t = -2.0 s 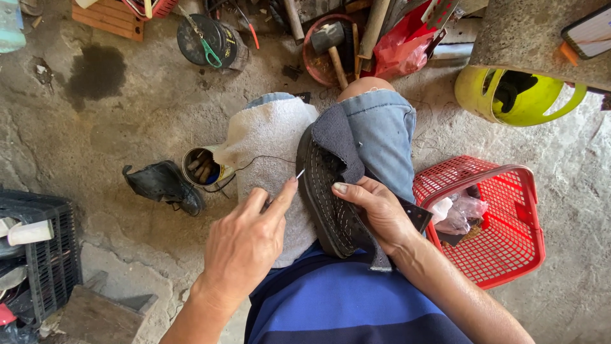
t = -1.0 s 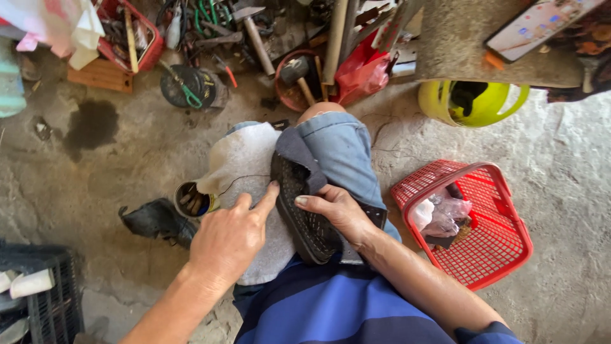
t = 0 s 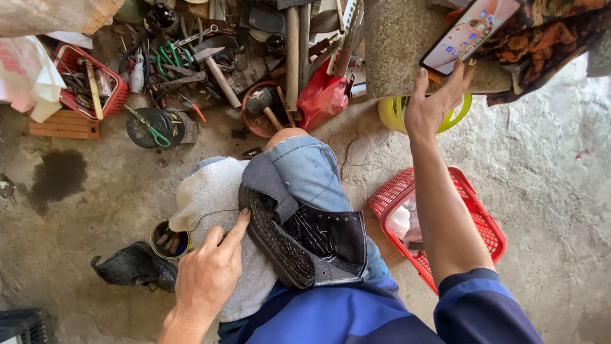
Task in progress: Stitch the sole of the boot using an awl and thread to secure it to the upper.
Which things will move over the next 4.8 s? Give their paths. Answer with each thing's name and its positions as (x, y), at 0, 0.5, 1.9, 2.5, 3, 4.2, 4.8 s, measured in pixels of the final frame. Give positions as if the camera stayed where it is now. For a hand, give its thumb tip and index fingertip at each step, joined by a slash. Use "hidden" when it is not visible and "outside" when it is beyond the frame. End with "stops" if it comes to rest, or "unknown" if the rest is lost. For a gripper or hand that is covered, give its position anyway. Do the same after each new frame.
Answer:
left hand: (233, 241)/(246, 212) (236, 242)/(246, 212) (238, 241)/(248, 211) (236, 238)/(238, 228) (242, 231)/(245, 231) (239, 230)/(242, 234) (228, 220)/(239, 223)
right hand: (425, 72)/(460, 61) (406, 79)/(432, 60) (361, 134)/(365, 116) (324, 199)/(319, 193) (303, 217)/(306, 218) (296, 227)/(308, 232) (289, 230)/(286, 225)

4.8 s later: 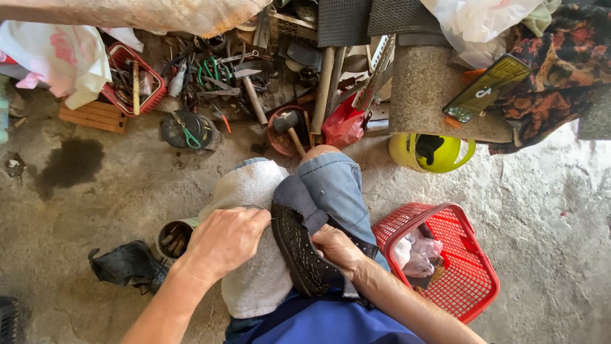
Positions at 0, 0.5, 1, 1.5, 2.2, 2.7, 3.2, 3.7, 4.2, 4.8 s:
black boot with grey lining and white stitches: (305, 241) (307, 239) (314, 246) (315, 247) (321, 249) (315, 248) stops
stitching awl: (270, 220) (276, 218) hidden hidden (211, 266) (243, 245) (254, 244) (240, 243) (235, 251) (251, 243)
black thread: (250, 206) (246, 209) (241, 213) (244, 217) (239, 222) (235, 222) (239, 219) (240, 219) (244, 220) (258, 230)
left hand: (256, 221)/(263, 227) (264, 214)/(273, 218) (273, 231)/(271, 229) (253, 234)/(222, 242) (242, 257)/(232, 273) (269, 234)/(271, 232) (278, 233)/(280, 233) (260, 228)/(264, 227) (248, 237)/(248, 230) (258, 239)/(257, 220)
right hand: (304, 242)/(302, 237) (304, 244)/(295, 237) (313, 239)/(302, 235) (319, 238)/(308, 232) (423, 213)/(427, 197) (281, 254)/(273, 210) (282, 254)/(272, 209) (281, 254)/(273, 208) (273, 230)/(270, 218) (277, 234)/(269, 217)

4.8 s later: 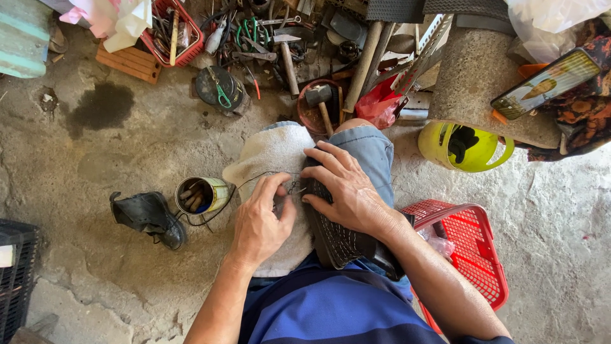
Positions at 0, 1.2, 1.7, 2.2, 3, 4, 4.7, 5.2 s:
black boot with grey lining and white stitches: (342, 220) (343, 217) (343, 216) (343, 215) (348, 209) stops
stitching awl: (281, 200) (260, 200) (275, 198) (223, 260) (203, 253) (267, 222) (243, 239) (263, 220)
black thread: (291, 187) (289, 178) (278, 174) (276, 170) (277, 171) (276, 181) (281, 201) (275, 195)
left hand: (288, 197)/(289, 178) (278, 188)/(277, 173) (296, 195)/(301, 192) (241, 242)/(228, 271) (236, 232)/(244, 232) (283, 206)/(288, 197) (266, 238)/(265, 248) (99, 259)/(103, 254)
right hand: (306, 196)/(302, 178) (309, 180)/(307, 176) (306, 198)/(302, 175) (305, 207)/(302, 164) (372, 205)/(370, 200) (457, 239)/(448, 234) (360, 195)/(362, 186) (403, 198)/(408, 201)

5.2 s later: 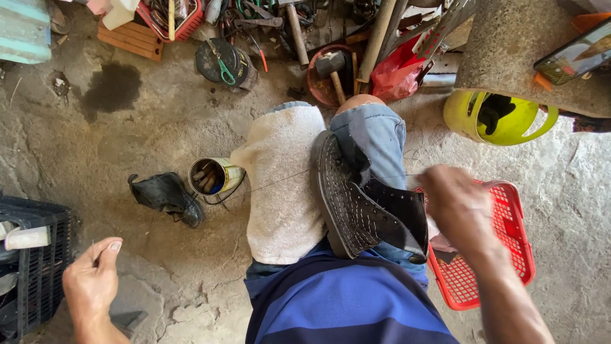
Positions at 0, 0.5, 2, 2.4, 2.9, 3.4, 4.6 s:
black boot with grey lining and white stitches: (358, 201) (358, 201) (343, 195) (340, 189) (339, 187) (345, 185) (349, 202)
stitching awl: (263, 214) (281, 197) (260, 189) (305, 179) (307, 179) (306, 177) (302, 179)
black thread: (282, 180) (298, 170) (281, 166) stops
left hand: (115, 245)/(119, 240) (294, 187)/(291, 159) (267, 207)/(267, 184) (289, 208)/(301, 184) (287, 211)/(306, 179) (290, 200)/(313, 172) (282, 192)/(292, 187)
right hand: (419, 184)/(424, 186) (433, 178)/(429, 187) (341, 194)/(342, 202) (338, 187)/(340, 187) (335, 191)/(336, 197) (332, 187)/(334, 196) (415, 187)/(415, 177)

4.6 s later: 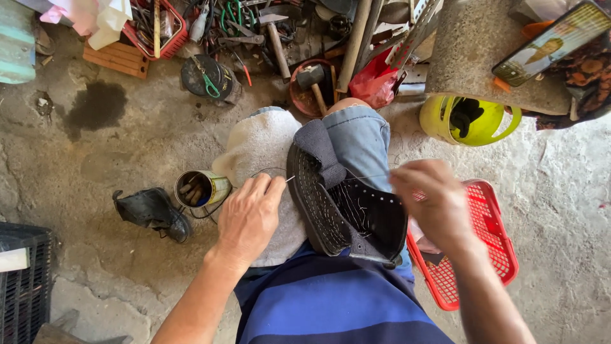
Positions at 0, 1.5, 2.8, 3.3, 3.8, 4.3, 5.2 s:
stitching awl: (288, 180) (292, 171) hidden hidden hidden (240, 212) (261, 205)
black thread: (269, 169) hidden hidden hidden (275, 178) (259, 181) (270, 174)
left hand: (270, 193)/(280, 187) (287, 166)/(278, 180) (289, 168)/(290, 180) (292, 183)/(291, 184) (285, 190)/(249, 191) (270, 208)/(249, 223) (276, 208)/(274, 216)
right hand: (394, 180)/(394, 171) (325, 192)/(321, 188) (327, 197)/(324, 197) (339, 191)/(333, 190) (336, 197)/(330, 195) (403, 199)/(392, 204) (315, 218)/(333, 194)

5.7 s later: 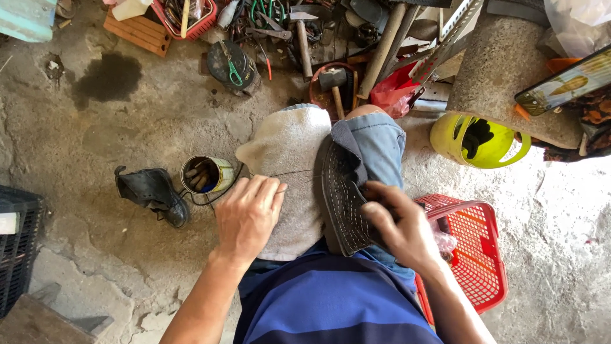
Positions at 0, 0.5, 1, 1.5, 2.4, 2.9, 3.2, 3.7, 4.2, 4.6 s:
black boot with grey lining and white stitches: (347, 196) (370, 202) (352, 200) (357, 202) (355, 208) (352, 201) stops
stitching awl: (299, 194) (316, 188) (314, 186) (273, 195) (300, 201) (313, 203) (316, 205) (323, 207) (314, 204) (300, 196)
black thread: (294, 173) (319, 175) (258, 177) (313, 177) (279, 190) (267, 190) stops
left hand: (282, 187)/(278, 191) (307, 185)/(310, 161) (310, 177)/(310, 158) (293, 191)/(300, 192) (169, 201)/(160, 199) (314, 192)/(316, 185) (319, 192)/(320, 187) (316, 189)/(322, 179) (316, 190)/(321, 181) (299, 219)/(302, 190)
right hand: (367, 207)/(369, 185) (444, 216)/(434, 203) (357, 225)/(363, 215) (367, 228)/(370, 227) (474, 217)/(478, 210) (375, 187)/(373, 183) (411, 196)/(404, 208) (364, 210)/(351, 195) (365, 215)/(348, 212) (339, 201)/(334, 199)

